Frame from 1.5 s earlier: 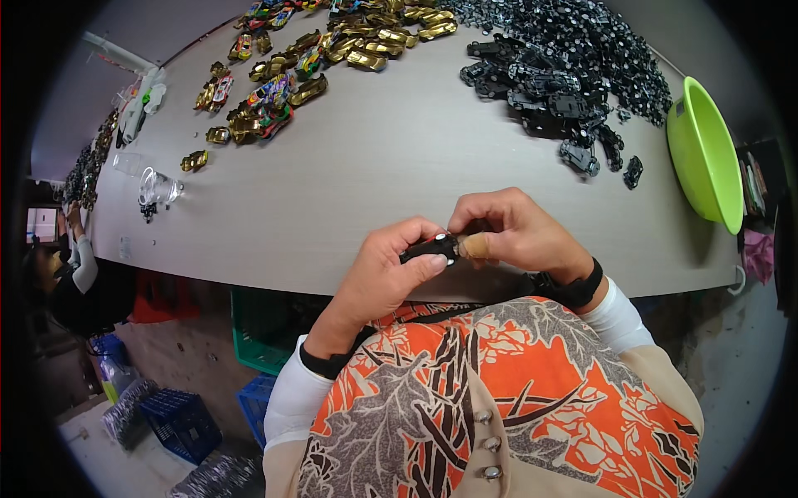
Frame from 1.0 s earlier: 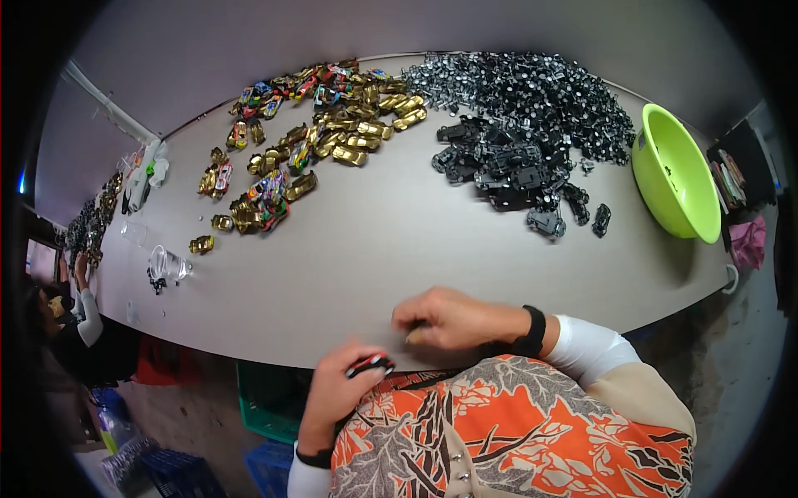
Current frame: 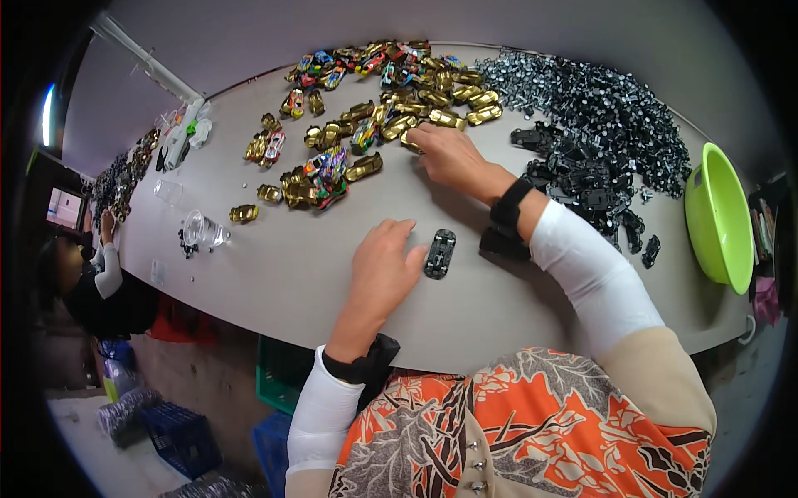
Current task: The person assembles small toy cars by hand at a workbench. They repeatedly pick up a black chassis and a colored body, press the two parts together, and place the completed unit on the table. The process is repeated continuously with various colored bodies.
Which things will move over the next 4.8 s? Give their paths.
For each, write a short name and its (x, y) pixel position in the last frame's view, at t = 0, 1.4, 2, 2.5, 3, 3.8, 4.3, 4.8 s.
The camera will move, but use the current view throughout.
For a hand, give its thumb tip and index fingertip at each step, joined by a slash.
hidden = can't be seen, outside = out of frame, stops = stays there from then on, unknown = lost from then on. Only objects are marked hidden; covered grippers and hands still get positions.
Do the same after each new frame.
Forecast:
black toy car chassis: (440, 253) (481, 270) (486, 295) (471, 296) (478, 301) (496, 304) (482, 321) (483, 319)
gold and red car body: (413, 142) (510, 283) (516, 301) (518, 296) (510, 302) (511, 303) (496, 315) (490, 314)
left hand: (420, 248)/(410, 224) (480, 279)/(489, 270) (485, 308)/(492, 274) (470, 306)/(471, 271) (481, 317)/(479, 277) (499, 319)/(503, 279) (493, 329)/(497, 311) (491, 326)/(495, 318)
right hand: (427, 153)/(414, 141) (508, 287)/(503, 268) (520, 296)/(504, 273) (515, 306)/(518, 269) (508, 316)/(511, 286) (507, 316)/(508, 297) (526, 320)/(523, 320) (506, 315)/(504, 311)

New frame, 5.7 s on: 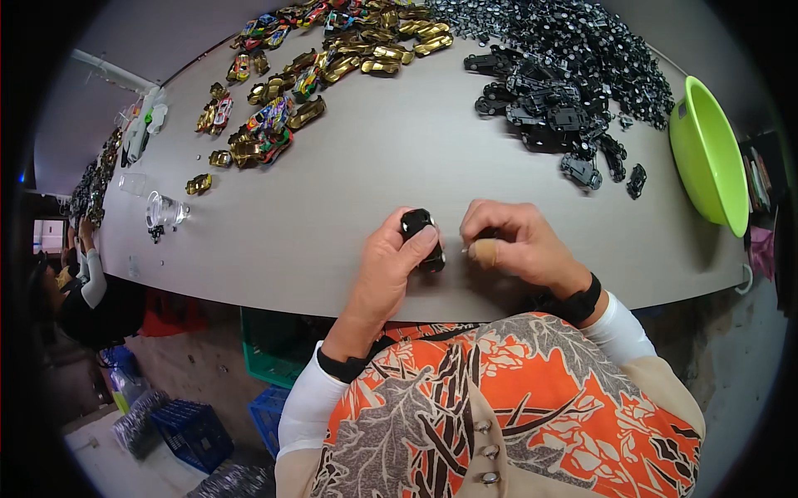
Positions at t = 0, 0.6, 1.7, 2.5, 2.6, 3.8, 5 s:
black toy car chassis: (423, 239) (438, 270) hidden hidden hidden hidden hidden
black toy car chassis: (580, 172) (580, 172) (574, 169) (500, 194) (500, 196) (451, 209) (384, 226)
gold and blue car body: (199, 184) (199, 184) (199, 184) (199, 184) (199, 184) (199, 184) (417, 175)
bunch of gold and colorful car bodies: (262, 134) (262, 134) (262, 134) (366, 110) (373, 111) stops
small metal tool: (466, 250) (461, 269) hidden hidden hidden hidden hidden
left hand: (435, 232)/(433, 220) (453, 280)/(454, 276) (275, 314)/(271, 292) (349, 117)/(309, 95) (352, 111)/(307, 92) (440, 221)/(434, 210) (417, 193)/(412, 195)
right hand: (475, 252)/(468, 246) (469, 268)/(462, 265) (588, 185)/(588, 169) (517, 190)/(520, 186) (518, 191)/(520, 186) (487, 193)/(483, 183) (457, 197)/(461, 182)

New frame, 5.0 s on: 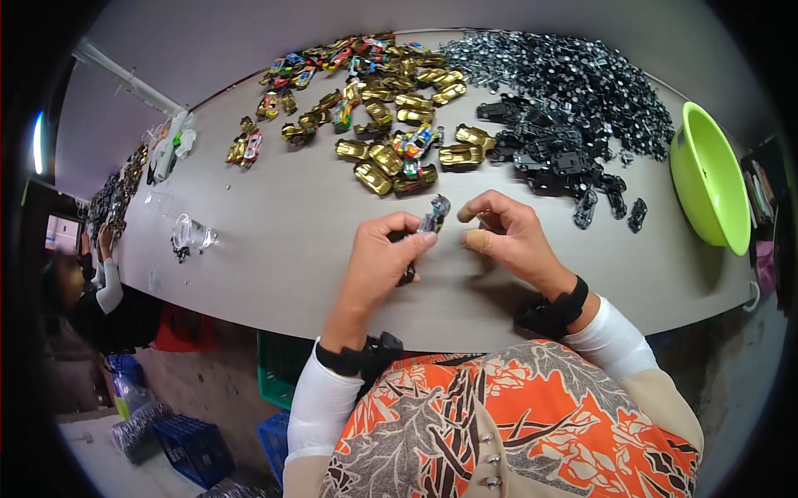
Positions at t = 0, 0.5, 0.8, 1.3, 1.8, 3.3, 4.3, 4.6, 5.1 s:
black toy car chassis: (404, 264) (438, 261) (442, 257) (441, 253) (443, 252) (453, 273) (452, 292) (450, 287) (444, 278)
gold and blue car body: (434, 218) (476, 227) (461, 249) (481, 239) (473, 243) (458, 267) (452, 285) (445, 279) (443, 289)
left hand: (434, 235)/(429, 237) (449, 272)/(451, 225) (446, 259)/(439, 224) (439, 253)/(435, 219) (442, 257)/(439, 220) (453, 279)/(453, 245) (472, 303)/(468, 289) (448, 296)/(458, 278) (445, 274)/(442, 260)
right hand: (469, 238)/(473, 225) (479, 222)/(476, 209) (470, 250)/(463, 235) (485, 251)/(481, 213) (477, 260)/(476, 219) (476, 275)/(477, 260) (476, 295)/(476, 290) (480, 285)/(474, 278) (474, 291)/(469, 285)

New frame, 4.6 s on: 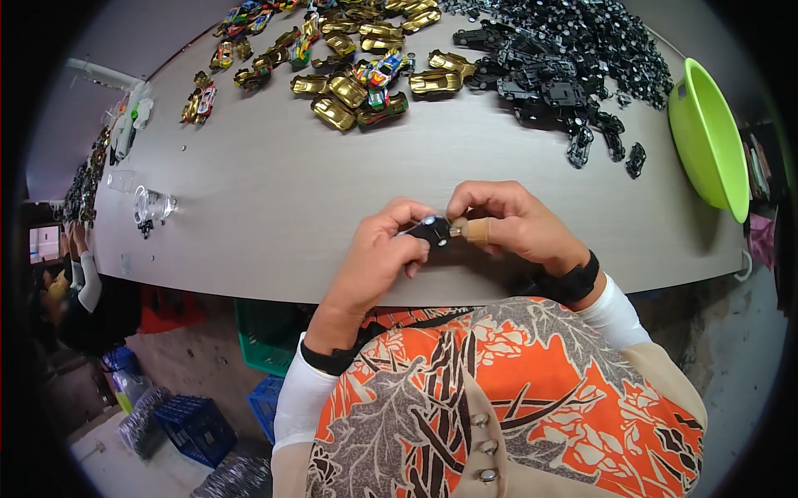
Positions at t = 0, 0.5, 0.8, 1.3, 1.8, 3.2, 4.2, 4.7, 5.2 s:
black toy car chassis: (428, 232) (419, 222) (425, 242) (423, 257) (288, 341) hidden hidden hidden hidden
gold and blue car body: (421, 223) (419, 235) (418, 242) (416, 253) (293, 335) hidden hidden hidden hidden
black toy car chassis: hidden hidden hidden hidden hidden (360, 181) (337, 185) (337, 185) (357, 197)
gold and purple car body: (435, 82) (435, 82) (435, 82) (435, 82) (435, 82) (436, 107) (408, 181) (428, 201) (450, 185)
left hand: (426, 242)/(436, 221) (420, 216)/(416, 201) (431, 236)/(437, 224) (433, 265)/(437, 259) (296, 346)/(292, 327) (367, 175)/(362, 159) (399, 182)/(405, 158) (413, 194)/(425, 163) (345, 199)/(358, 179)
right hand: (463, 229)/(455, 220) (455, 236)/(449, 228) (471, 219)/(467, 219) (442, 256)/(444, 252) (524, 138)/(516, 129) (455, 102)/(444, 78) (457, 135)/(462, 106) (443, 196)/(442, 175) (466, 188)/(463, 177)

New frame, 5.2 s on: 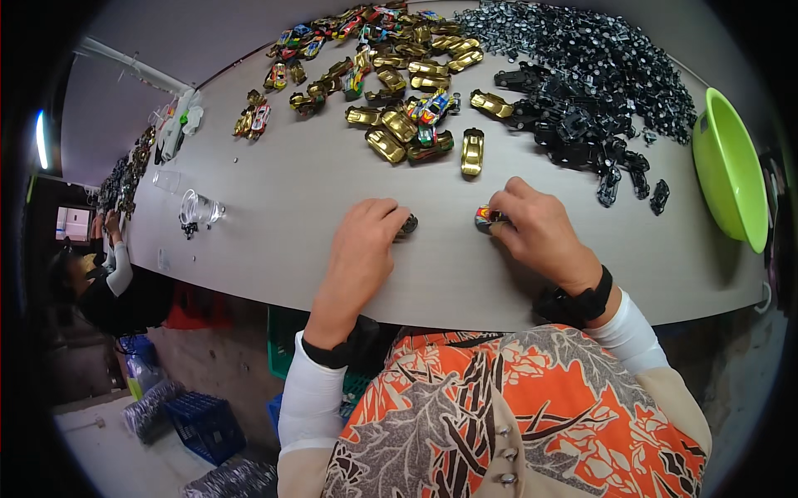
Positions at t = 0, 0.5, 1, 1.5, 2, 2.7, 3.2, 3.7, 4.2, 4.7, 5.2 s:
black toy car chassis: (404, 225) (444, 223) (448, 222) (458, 228) (463, 240) (456, 249) (461, 259) (451, 246) (456, 265) (461, 277) (374, 339)
gold and purple car body: (487, 219) (473, 218) (491, 214) (472, 216) (465, 230) (463, 241) (462, 253) (461, 259) (460, 265) (459, 271) (375, 337)
small metal tool: hidden hidden hidden hidden hidden (496, 238) (492, 240) (488, 242) (493, 247) (478, 276) (474, 287)
left hand: (391, 226)/(404, 209) (438, 223)/(435, 214) (445, 232)/(440, 190) (453, 240)/(449, 198) (459, 248)/(456, 206) (464, 259)/(464, 238) (481, 271)/(478, 258) (451, 249)/(449, 227) (466, 260)/(471, 249) (475, 286)/(477, 280) (381, 345)/(384, 332)
right hand: (501, 223)/(499, 212) (477, 235)/(477, 221) (493, 222)/(492, 193) (481, 240)/(481, 208) (477, 250)/(462, 217) (505, 240)/(500, 240) (488, 259)/(485, 257) (493, 243)/(488, 237) (499, 248)/(501, 238) (483, 276)/(480, 271) (481, 288)/(474, 280)

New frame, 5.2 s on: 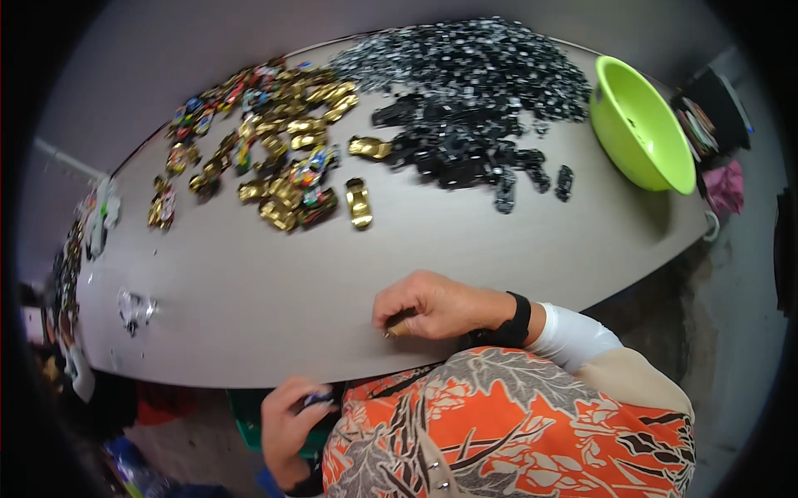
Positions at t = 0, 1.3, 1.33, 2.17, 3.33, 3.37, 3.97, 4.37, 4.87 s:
gold and multicolored car body: (359, 203) (359, 203) (359, 203) (391, 246) (446, 229) (447, 227) (450, 232) (436, 250) (413, 276)
black toy car chassis: (505, 192) (505, 192) (505, 192) (411, 232) (398, 267) (402, 268) (409, 263) (393, 262) (394, 266)
left hand: (326, 403)/(325, 391) (426, 259)/(423, 244) (429, 255)/(425, 241) (401, 264)/(384, 219) (388, 273)/(381, 238) (393, 274)/(387, 239) (396, 281)/(407, 249) (389, 260)/(395, 232) (396, 272)/(393, 240)
right hand: (397, 330)/(388, 325) (488, 269)/(477, 265) (486, 270)/(475, 264) (417, 251)/(420, 227) (448, 229)/(445, 211) (450, 229)/(448, 213) (451, 243)/(449, 222) (444, 249)/(429, 223) (431, 260)/(421, 238)

